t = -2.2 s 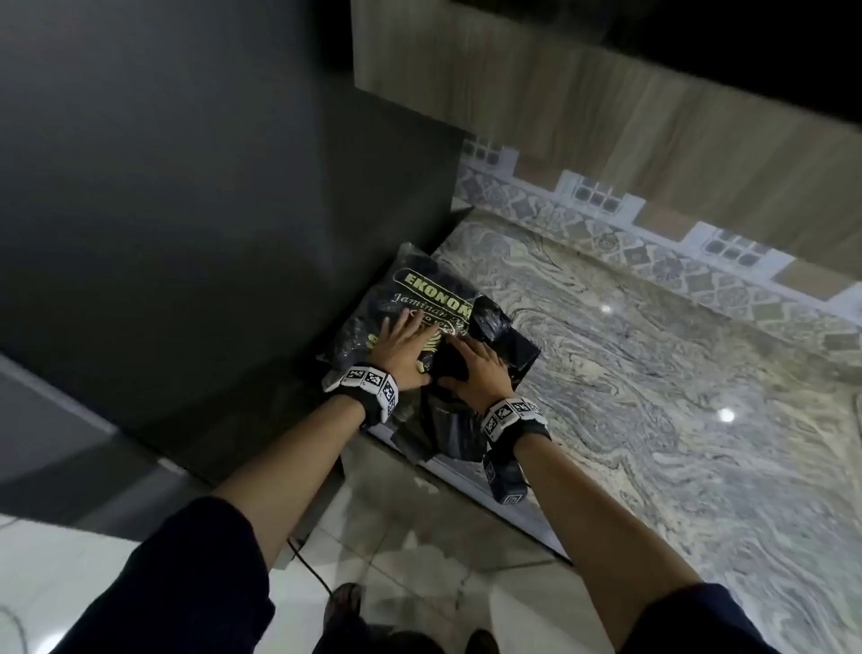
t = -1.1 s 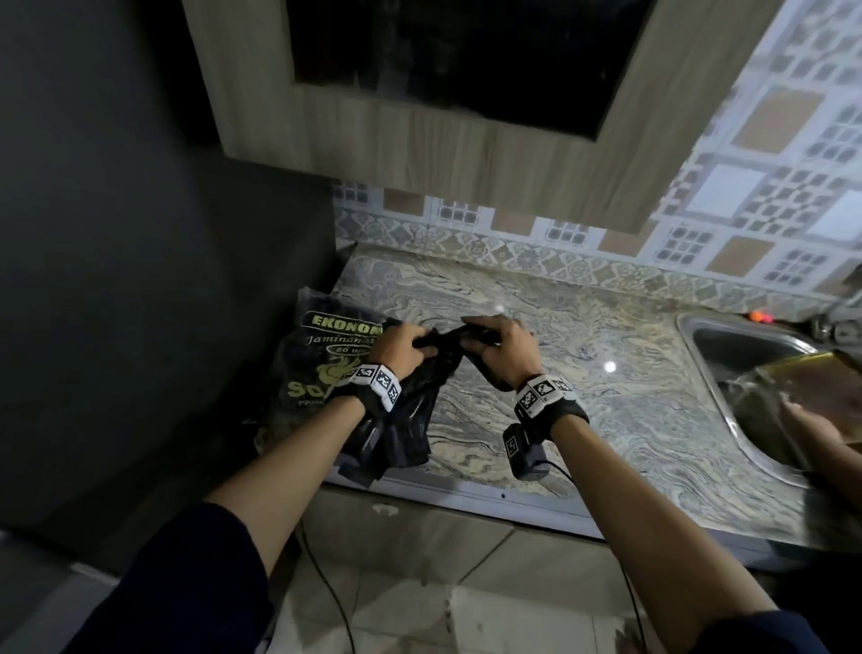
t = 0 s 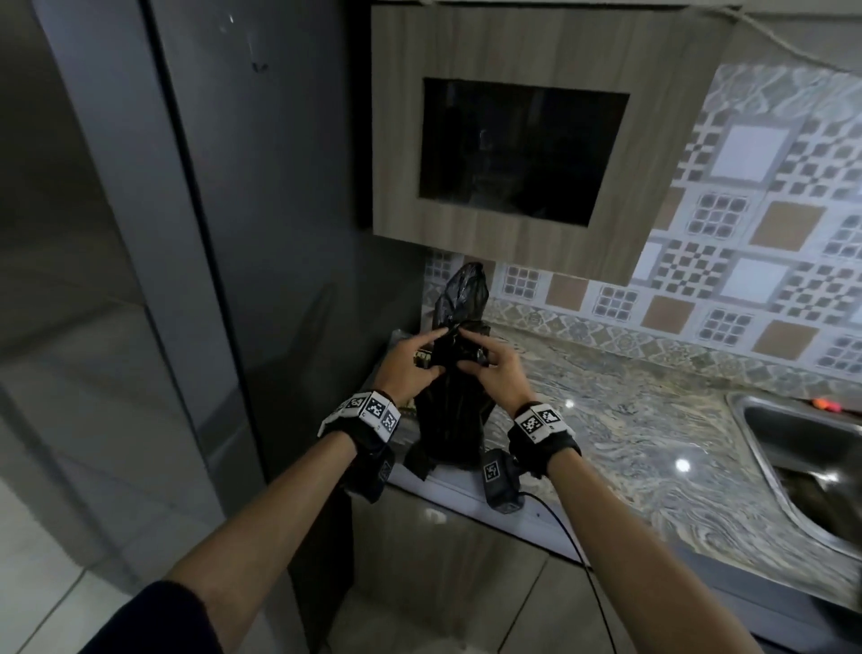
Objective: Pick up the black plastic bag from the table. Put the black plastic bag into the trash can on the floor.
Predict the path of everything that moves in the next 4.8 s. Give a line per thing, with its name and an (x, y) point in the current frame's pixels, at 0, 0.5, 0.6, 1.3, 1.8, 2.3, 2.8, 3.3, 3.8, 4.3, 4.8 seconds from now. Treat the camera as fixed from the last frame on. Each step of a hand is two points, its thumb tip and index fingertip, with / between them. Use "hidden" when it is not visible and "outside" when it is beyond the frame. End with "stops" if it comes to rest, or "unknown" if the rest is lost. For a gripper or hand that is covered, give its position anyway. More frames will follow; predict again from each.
black plastic bag: (453, 378) (403, 489) (400, 501) (449, 634) outside outside outside outside outside outside outside
left hand: (442, 368)/(448, 329) (400, 395)/(405, 365) (406, 405)/(406, 379) (440, 527)/(457, 526) (443, 627)/(453, 591) outside/(433, 629) outside outside outside outside outside
right hand: (460, 367)/(458, 333) (406, 413)/(431, 361) (408, 431)/(425, 378) (494, 535)/(487, 500) (493, 625)/(475, 597) outside/(449, 630) outside outside outside outside outside

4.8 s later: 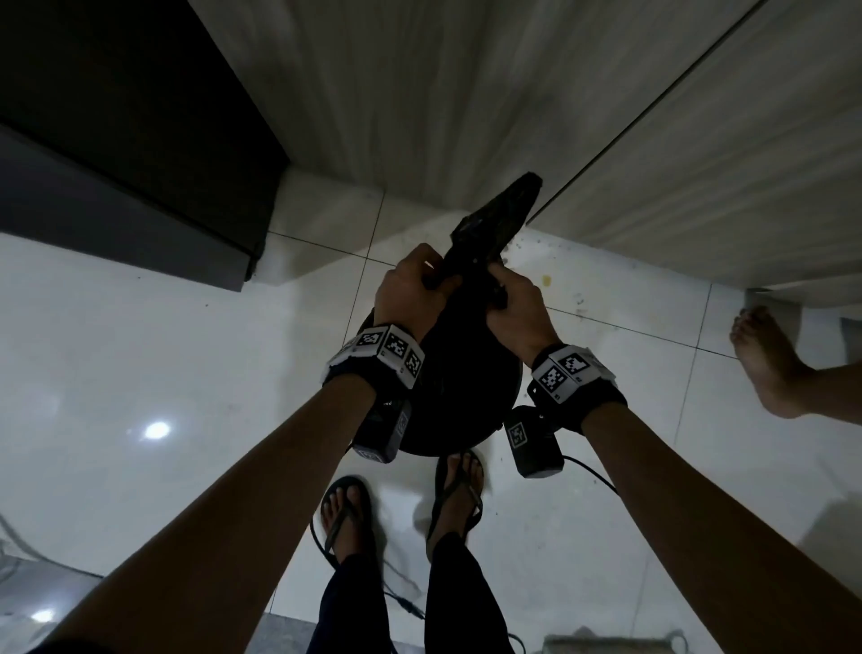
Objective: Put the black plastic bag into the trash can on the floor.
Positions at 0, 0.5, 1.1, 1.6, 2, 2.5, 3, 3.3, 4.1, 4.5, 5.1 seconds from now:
black plastic bag: (465, 297) (456, 303) (448, 316) (438, 351) (434, 348) (428, 370) (423, 372) (422, 380) stops
left hand: (460, 278)/(446, 271) (407, 282)/(428, 246) (450, 331)/(447, 255) (396, 332)/(393, 285) (430, 315)/(429, 268) (388, 375)/(368, 301) (400, 341)/(396, 294) (392, 351)/(394, 305) (421, 307)/(434, 297) (389, 303)/(398, 278) (396, 321)/(402, 306)
right hand: (488, 306)/(475, 269) (503, 287)/(500, 249) (463, 321)/(476, 260) (495, 338)/(498, 309) (456, 308)/(455, 262) (492, 375)/(497, 324) (459, 330)/(456, 281) (451, 323)/(430, 302) (473, 330)/(457, 301) (467, 325)/(455, 290) (477, 326)/(466, 310)

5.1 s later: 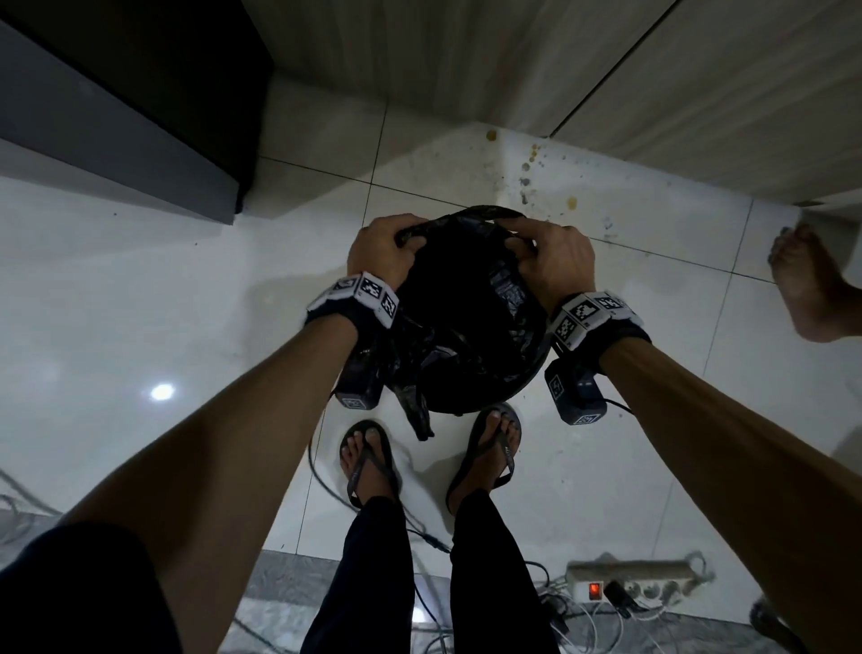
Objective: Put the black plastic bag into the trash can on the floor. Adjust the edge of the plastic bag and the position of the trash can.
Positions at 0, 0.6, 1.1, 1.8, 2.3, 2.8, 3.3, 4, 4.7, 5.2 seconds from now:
black plastic bag: (458, 310) (455, 315) (473, 320) (478, 324) (473, 321) (479, 329) (457, 321) (463, 314) (466, 320) (466, 335)
left hand: (421, 237)/(426, 221) (415, 273)/(428, 215) (414, 258)/(416, 232) (454, 263)/(468, 219) (412, 243)/(430, 213) (407, 282)/(419, 238) (396, 239)/(402, 226) (396, 254)/(430, 237) (437, 304)/(418, 231) (442, 288)/(441, 215)
right hand: (515, 240)/(500, 222) (474, 242)/(449, 207) (543, 262)/(531, 242) (520, 252)/(500, 222) (523, 257)/(509, 224) (553, 299)/(537, 256) (487, 251)/(487, 213) (543, 267)/(508, 233) (501, 286)/(505, 233) (524, 294)/(529, 238)

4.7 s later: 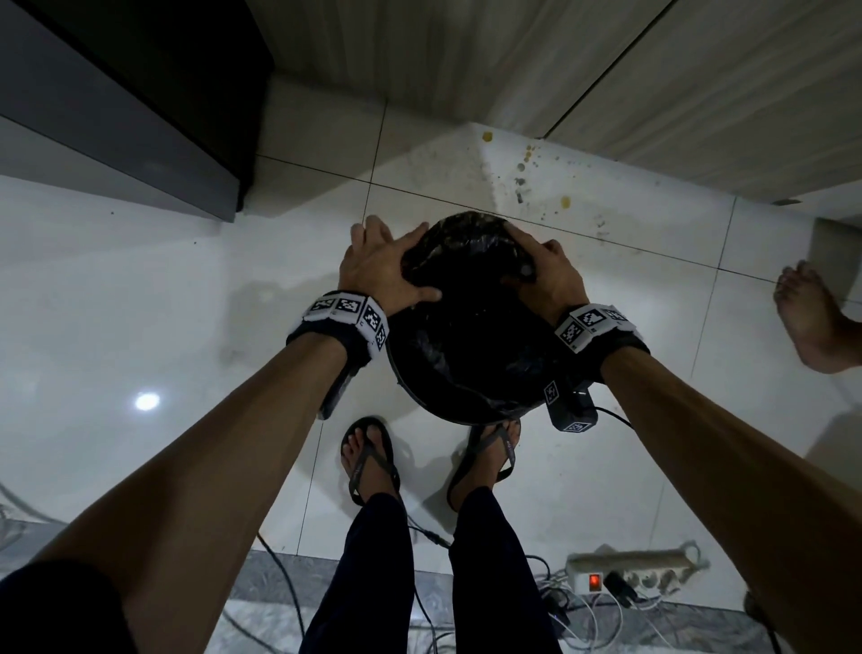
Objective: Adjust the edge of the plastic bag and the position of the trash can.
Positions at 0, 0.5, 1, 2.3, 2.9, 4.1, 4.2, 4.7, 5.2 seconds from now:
black plastic bag: (471, 310) (473, 324) (478, 335) (472, 342) (474, 344) (476, 300) (477, 298) stops
round black trash can: (474, 329) (474, 329) (474, 329) (470, 335) (471, 334) (475, 291) stops
left hand: (445, 293)/(424, 223) (450, 278)/(448, 207) (430, 341)/(405, 256) (386, 402)/(374, 377) (459, 396)/(376, 360) (458, 355)/(376, 306) (443, 354)/(375, 304) (423, 332)/(372, 282) (434, 320)/(394, 236)
right hand: (504, 277)/(508, 226) (527, 284)/(532, 229) (538, 334)/(568, 272) (545, 403)/(563, 354) (511, 385)/(583, 346) (500, 366)/(580, 318) (501, 363)/(578, 317) (528, 353)/(577, 290) (548, 314)/(577, 253)

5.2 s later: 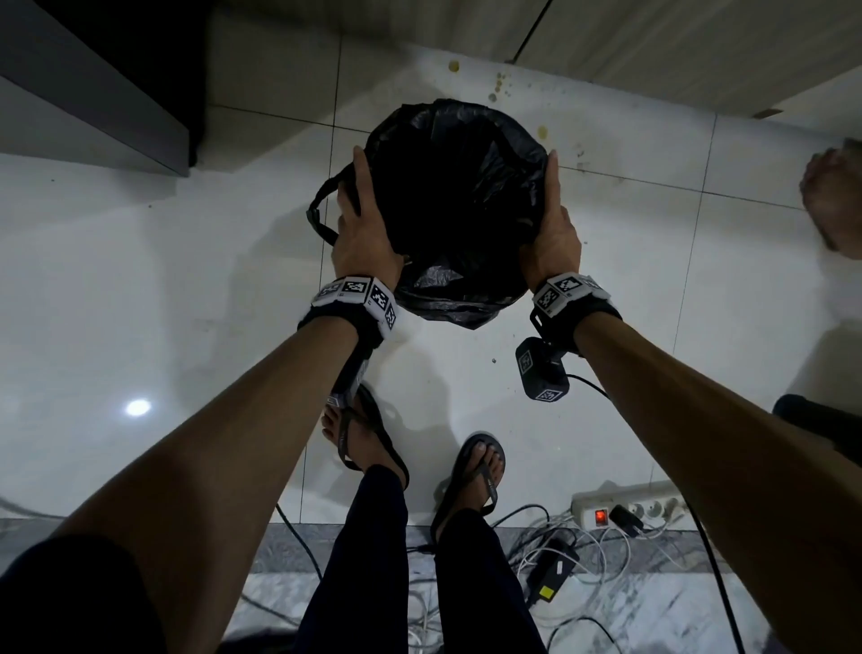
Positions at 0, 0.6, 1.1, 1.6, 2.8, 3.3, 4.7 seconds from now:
black plastic bag: (453, 212) (451, 214) (450, 213) (452, 225) (451, 223) (456, 221) outside
round black trash can: (453, 214) (449, 223) (449, 223) (449, 223) (448, 238) (447, 241) (239, 2)
left hand: (412, 247)/(358, 153) (410, 258)/(404, 179) (438, 300)/(428, 276) (436, 329)/(430, 299) (437, 186)/(434, 101) (386, 224)/(354, 157) outside
right hand: (533, 230)/(557, 157) (503, 220)/(513, 157) (480, 267)/(492, 227) (468, 326)/(461, 299) (499, 196)/(514, 119) (529, 220)/(558, 143) outside

